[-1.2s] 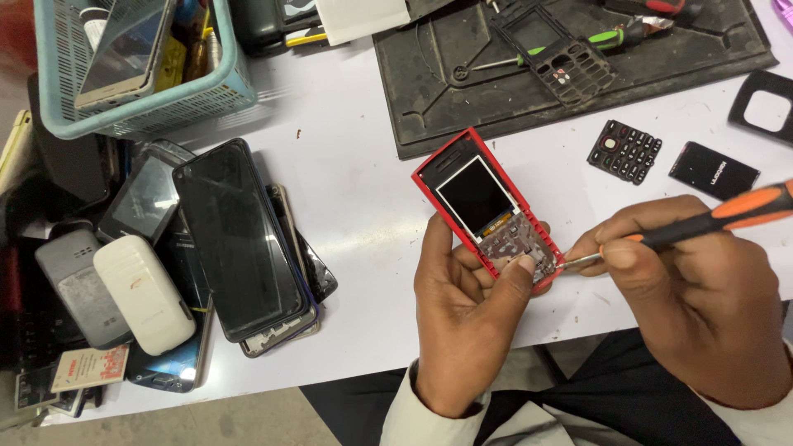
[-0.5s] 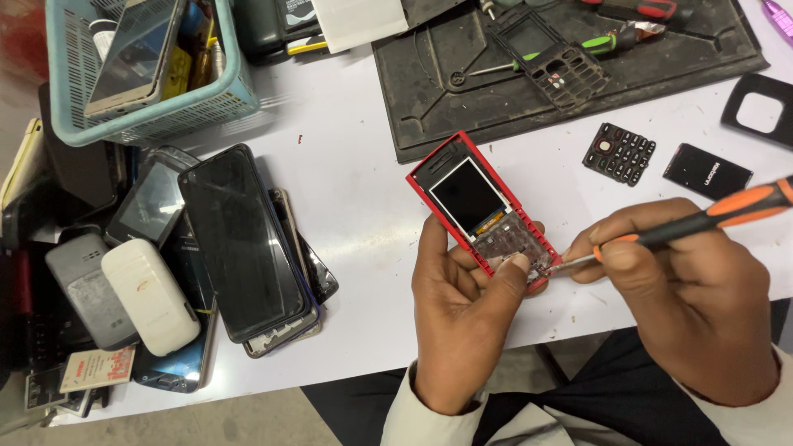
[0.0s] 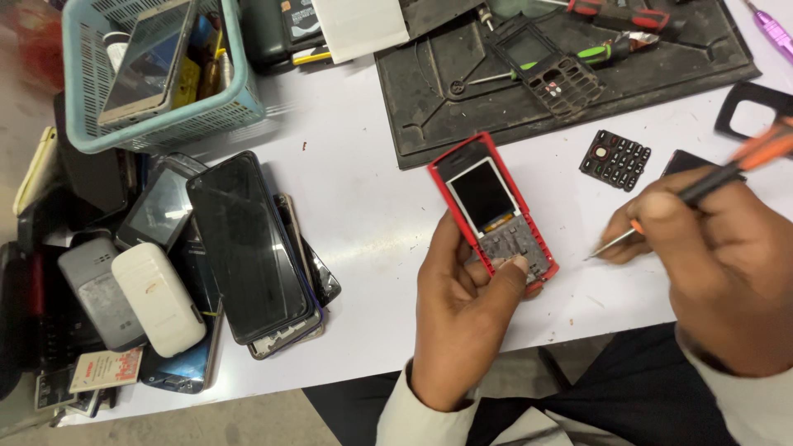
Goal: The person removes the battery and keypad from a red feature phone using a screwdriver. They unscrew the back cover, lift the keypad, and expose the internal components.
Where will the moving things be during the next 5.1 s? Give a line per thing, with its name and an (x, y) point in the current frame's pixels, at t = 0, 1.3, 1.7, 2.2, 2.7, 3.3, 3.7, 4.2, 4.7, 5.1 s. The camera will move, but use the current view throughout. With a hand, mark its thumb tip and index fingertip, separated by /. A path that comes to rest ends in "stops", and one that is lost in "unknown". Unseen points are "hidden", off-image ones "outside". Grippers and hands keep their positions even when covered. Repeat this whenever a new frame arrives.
red feature phone: (493, 214) (526, 231) (525, 231) (523, 231) (521, 236) (531, 237) (525, 240) (538, 234) (541, 246) (544, 267)
orange and black screwdriver: (700, 190) (639, 146) stops
left hand: (519, 261)/(492, 195) (458, 260)/(446, 240) (461, 247)/(457, 243) (441, 239)/(444, 237) (455, 246)/(446, 243) (474, 268)/(446, 196) (482, 288)/(451, 210) (513, 300)/(464, 230) (488, 309)/(471, 286) (489, 306)/(475, 300)
right hand: (650, 197)/(633, 217) (536, 264)/(519, 196) (533, 265)/(519, 199) (527, 263)/(515, 197) (529, 270)/(519, 203) (547, 260)/(548, 185) (586, 182)/(608, 177) (634, 175)/(653, 173) (585, 262)/(578, 192) (548, 312)/(521, 241)

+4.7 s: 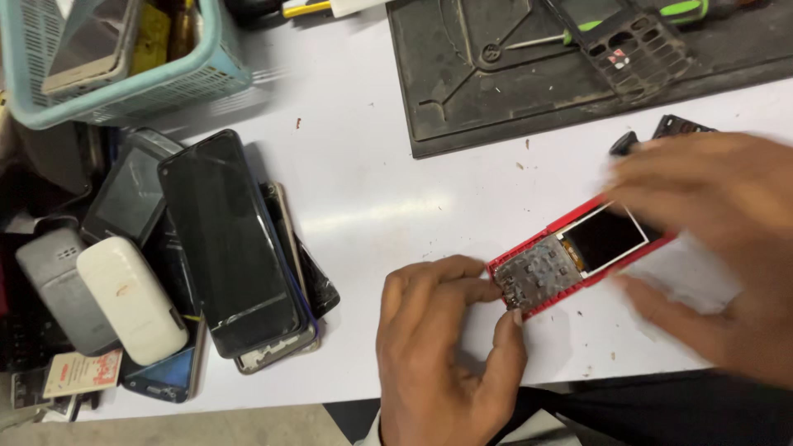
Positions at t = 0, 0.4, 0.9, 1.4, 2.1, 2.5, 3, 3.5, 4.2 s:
red feature phone: (577, 255) (577, 276) (589, 277) (590, 277) (569, 249) (562, 229) (559, 197) (559, 177) (559, 153)
left hand: (509, 322)/(490, 295) (510, 320)/(494, 310) (509, 323)/(500, 319) (505, 317)/(496, 313) (496, 296)/(486, 269) (490, 262)/(490, 246) (479, 213)/(482, 203) (471, 189)/(477, 184) (498, 177)/(497, 177)
right hand: (624, 269)/(627, 189) (574, 322)/(551, 243) (589, 331)/(577, 252) (588, 327)/(574, 240) (557, 288)/(545, 205) (553, 263)/(539, 188) (544, 215)/(540, 164) (547, 198)/(531, 141) (573, 173)/(562, 122)

